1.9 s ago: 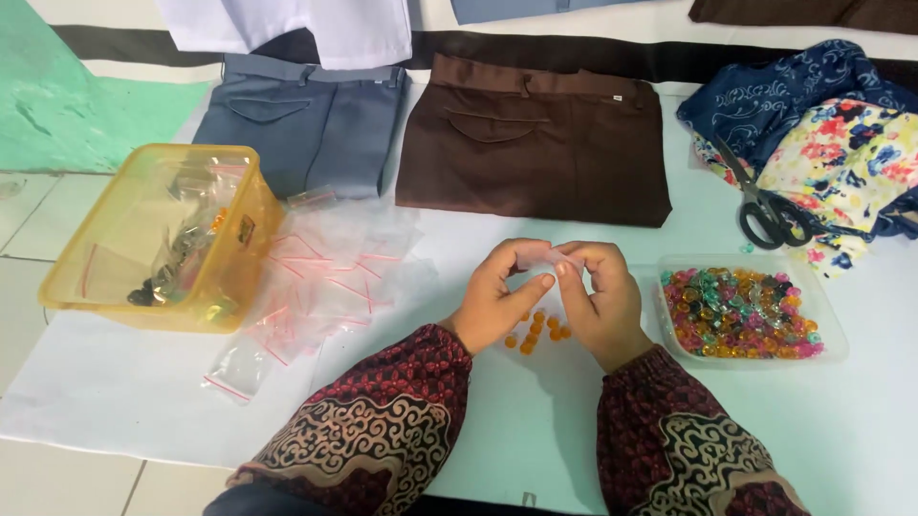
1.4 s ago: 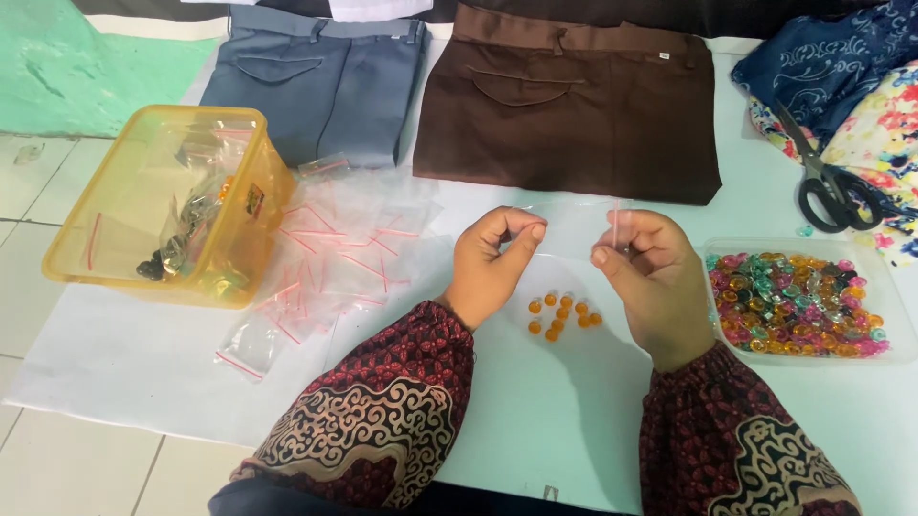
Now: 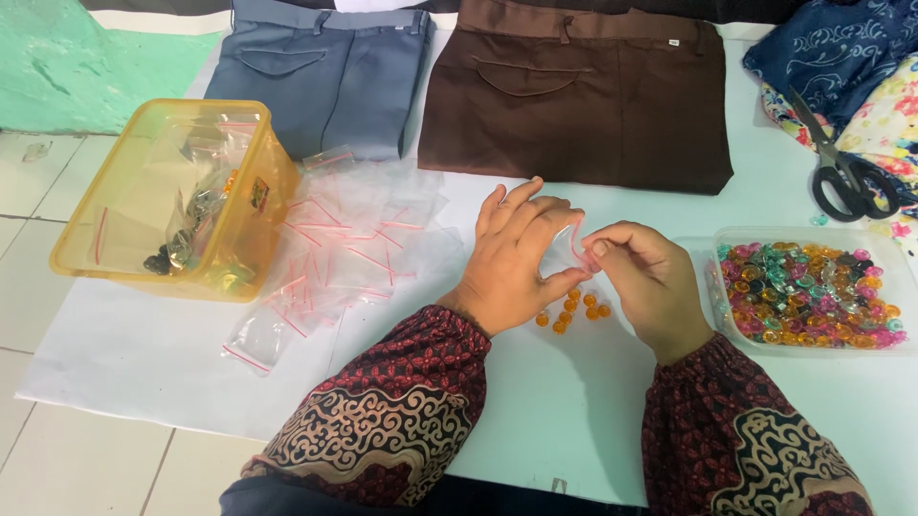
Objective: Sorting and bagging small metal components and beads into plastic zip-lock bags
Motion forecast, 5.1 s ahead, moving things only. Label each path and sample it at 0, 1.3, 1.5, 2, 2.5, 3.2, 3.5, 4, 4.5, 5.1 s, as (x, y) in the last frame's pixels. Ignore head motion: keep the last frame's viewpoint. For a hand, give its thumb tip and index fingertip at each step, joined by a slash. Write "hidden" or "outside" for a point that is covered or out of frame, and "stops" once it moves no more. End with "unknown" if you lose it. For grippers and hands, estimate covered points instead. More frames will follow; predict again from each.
small clear zip-lock bag with red seal: (571, 249) (557, 212) (561, 208) (575, 205) (613, 213) (580, 217) (573, 249) (592, 259) (584, 268) (517, 205)
left hand: (583, 274)/(578, 212) (594, 265)/(579, 254) (590, 257)/(572, 251) (581, 252)/(567, 248) (577, 245)/(576, 241) (559, 256)/(573, 229) (559, 255)/(580, 227) (580, 288)/(605, 219) (582, 286)/(604, 229) (546, 223)/(524, 172)
right hand: (599, 245)/(587, 252) (589, 253)/(587, 251) (585, 249)/(585, 263) (587, 258)/(585, 267) (585, 256)/(580, 256) (606, 250)/(594, 253) (579, 253)/(583, 240) (598, 258)/(591, 246) (600, 254)/(599, 249) (612, 289)/(616, 291)

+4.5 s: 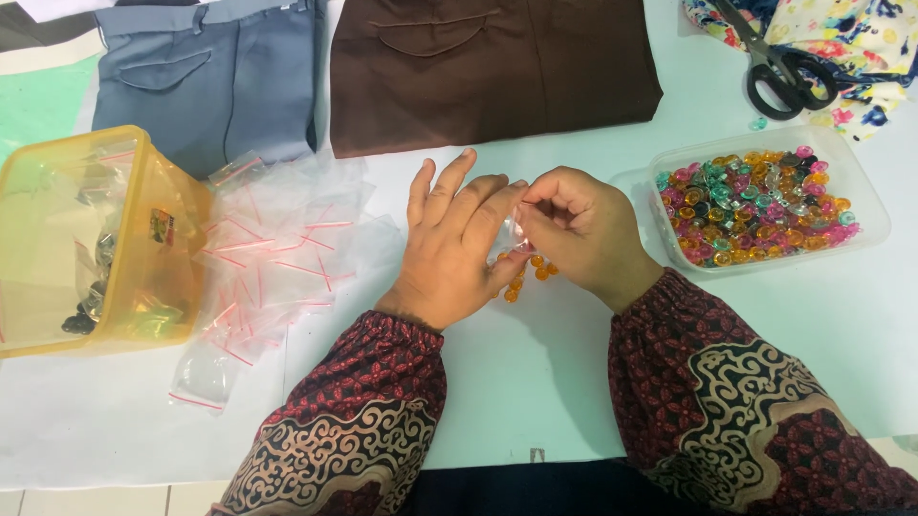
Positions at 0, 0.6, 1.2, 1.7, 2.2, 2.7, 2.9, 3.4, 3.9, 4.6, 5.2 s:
small clear zip-lock bag with red seal: (514, 229) (428, 178) (467, 200) (493, 219) (449, 186) (486, 215) (501, 230) (452, 184) (450, 185) (486, 214) (448, 183)
orange bead: (552, 268) (552, 268) (532, 228) hidden hidden hidden hidden hidden hidden hidden hidden
orange bead: (541, 274) (541, 274) (537, 231) hidden hidden hidden hidden hidden hidden hidden hidden
orange bead: (536, 261) (536, 261) (536, 261) (536, 261) (531, 253) (544, 189) (520, 207) hidden hidden hidden hidden
left hand: (519, 246)/(521, 185) (463, 191)/(428, 141) (495, 219)/(465, 163) (522, 243)/(503, 176) (485, 205)/(445, 143) (514, 239)/(493, 172) (534, 254)/(520, 183) (486, 202)/(449, 143) (483, 203)/(447, 147) (513, 235)/(493, 169) (476, 195)/(444, 148)
right hand: (525, 211)/(523, 207) (546, 244)/(552, 246) (536, 242)/(528, 231) (535, 201)/(524, 177) (529, 261)/(523, 257) (544, 198)/(540, 181) (525, 211)/(514, 195) (527, 258)/(505, 257) (523, 259)/(526, 262) (525, 207)/(516, 196) (504, 292)/(517, 291)

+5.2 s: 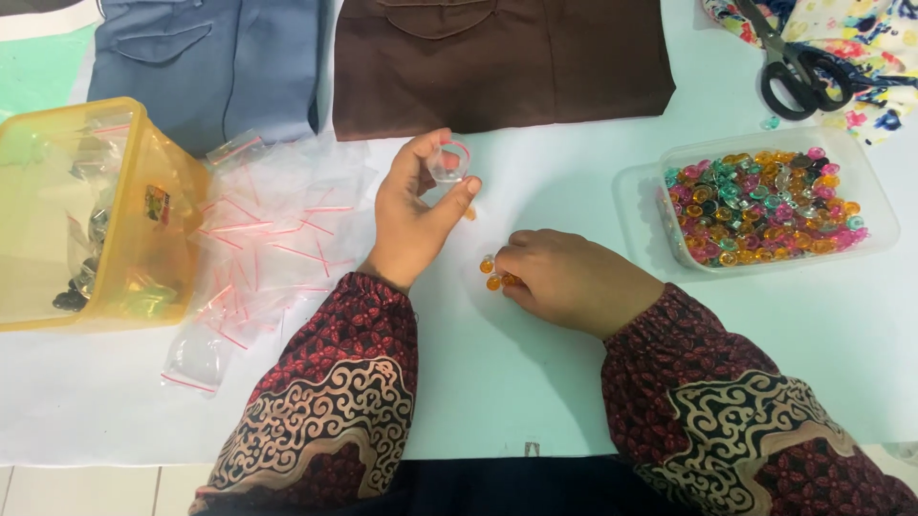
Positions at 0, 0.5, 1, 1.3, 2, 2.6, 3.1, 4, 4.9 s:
small clear zip-lock bag with red seal: (452, 172) (486, 196) (453, 172) (497, 208) (457, 168) (487, 199) (526, 223) (510, 177) (516, 158)
orange bead: (509, 278) (527, 210) (534, 193) (527, 194) hidden hidden hidden hidden hidden
orange bead: (486, 267) (486, 267) (486, 267) (488, 267) (490, 268) (512, 235) (537, 198) hidden hidden
orange bead: (493, 284) (493, 284) (493, 284) (493, 284) (498, 282) (523, 240) (551, 195) hidden hidden
left hand: (480, 186)/(449, 135) (509, 219)/(494, 155) (483, 189)/(452, 130) (524, 230)/(512, 163) (489, 187)/(454, 128) (515, 224)/(494, 160) (546, 247)/(532, 183) (488, 182)/(487, 150) (515, 200)/(513, 177)
right hand: (504, 287)/(517, 286) (532, 212)/(524, 202) (539, 198)/(532, 181) (533, 196)/(529, 172) (487, 294)/(489, 272) (567, 172)/(567, 165) (542, 196)/(547, 185) (526, 198)/(526, 205) (534, 193)/(537, 160)

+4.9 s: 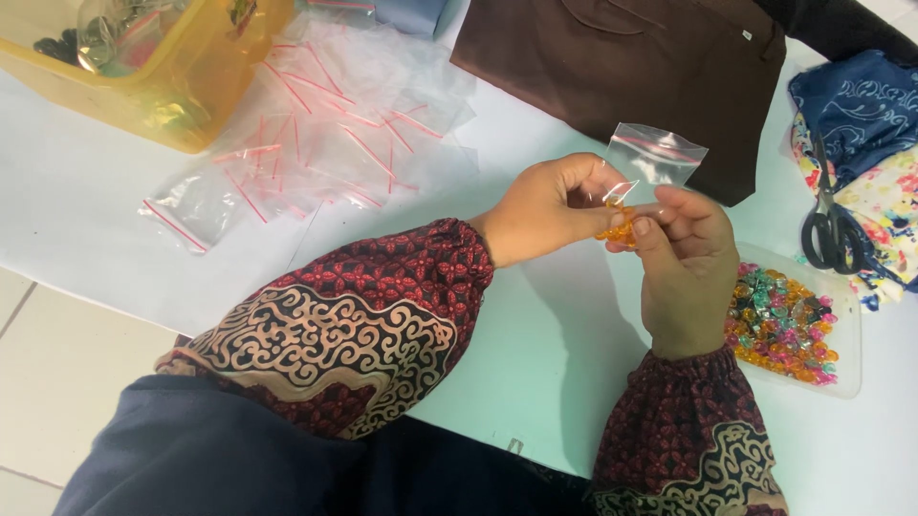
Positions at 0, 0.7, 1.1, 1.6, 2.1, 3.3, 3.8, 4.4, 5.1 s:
small clear zip-lock bag with red seal: (645, 182) (653, 180) (657, 183) (661, 188) (659, 178) (666, 173) (663, 172) (671, 184) (671, 191)
left hand: (625, 219)/(631, 197) (608, 221)/(628, 185) (600, 214)/(632, 191) (611, 218)/(638, 197) (604, 227)/(632, 187) (614, 219)/(632, 184) (611, 214)/(630, 182) (617, 212)/(629, 194) (618, 223)/(630, 194)

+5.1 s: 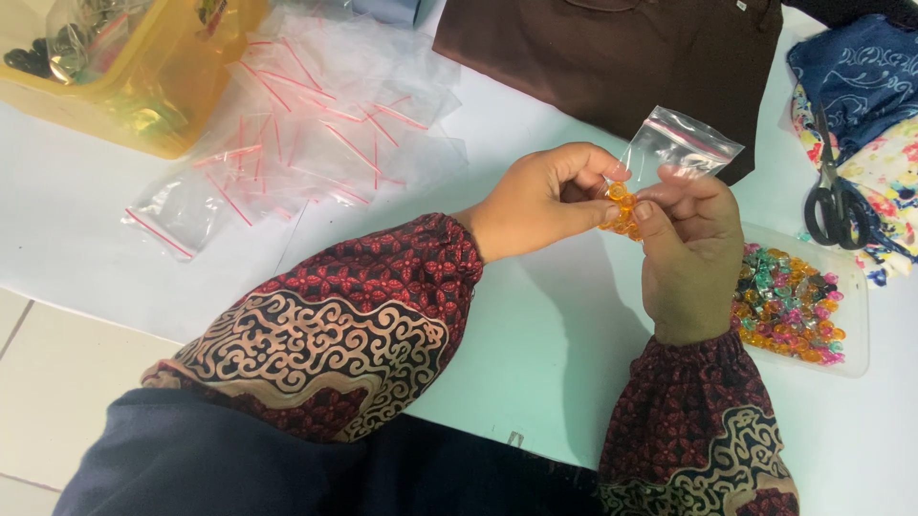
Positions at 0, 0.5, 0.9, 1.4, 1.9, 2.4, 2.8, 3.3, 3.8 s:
small clear zip-lock bag with red seal: (664, 172) (662, 173) (660, 168) (659, 159) (658, 162) (654, 160) (633, 182) (629, 201) (620, 209)
left hand: (611, 208)/(622, 177) (605, 195)/(622, 179) (605, 188)/(627, 170) (605, 181)/(624, 164) (605, 184)/(624, 166) (594, 184)/(620, 164) (605, 186)/(611, 180) (604, 187)/(610, 179) (607, 196)/(618, 178)
right hand: (639, 203)/(658, 176) (642, 200)/(665, 182) (646, 200)/(662, 173) (658, 207)/(673, 175) (659, 201)/(677, 175) (657, 203)/(675, 175) (634, 209)/(645, 187) (649, 201)/(661, 206) (662, 205)/(662, 199)

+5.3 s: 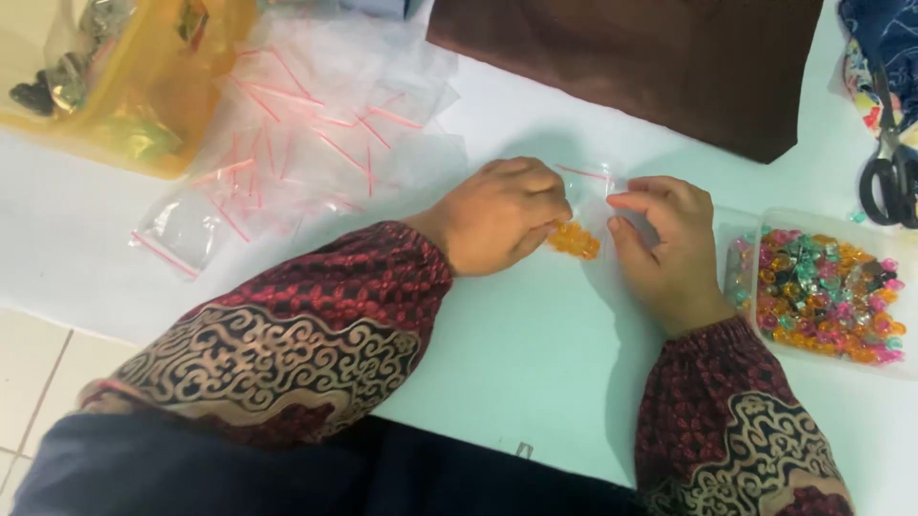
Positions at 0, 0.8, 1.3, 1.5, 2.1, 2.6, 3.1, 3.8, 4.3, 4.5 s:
small clear zip-lock bag with red seal: (582, 212) (573, 257) (572, 250) (563, 249) (556, 250) (558, 233) (559, 262) (492, 90) outside outside
left hand: (559, 226)/(560, 215) (539, 222)/(536, 228) (526, 232)/(533, 239) (529, 237)/(531, 243) (534, 259)/(535, 252) (550, 228)/(553, 195) (544, 249)/(567, 228) (412, 73)/(458, 20) (0, 20)/outside (97, 15)/outside
right hand: (614, 220)/(614, 205) (586, 256)/(587, 243) (597, 254)/(574, 248) (615, 248)/(584, 257) (587, 256)/(592, 250) (579, 256)/(589, 211) (587, 263)/(590, 249) (586, 101)/(571, 125) outside outside

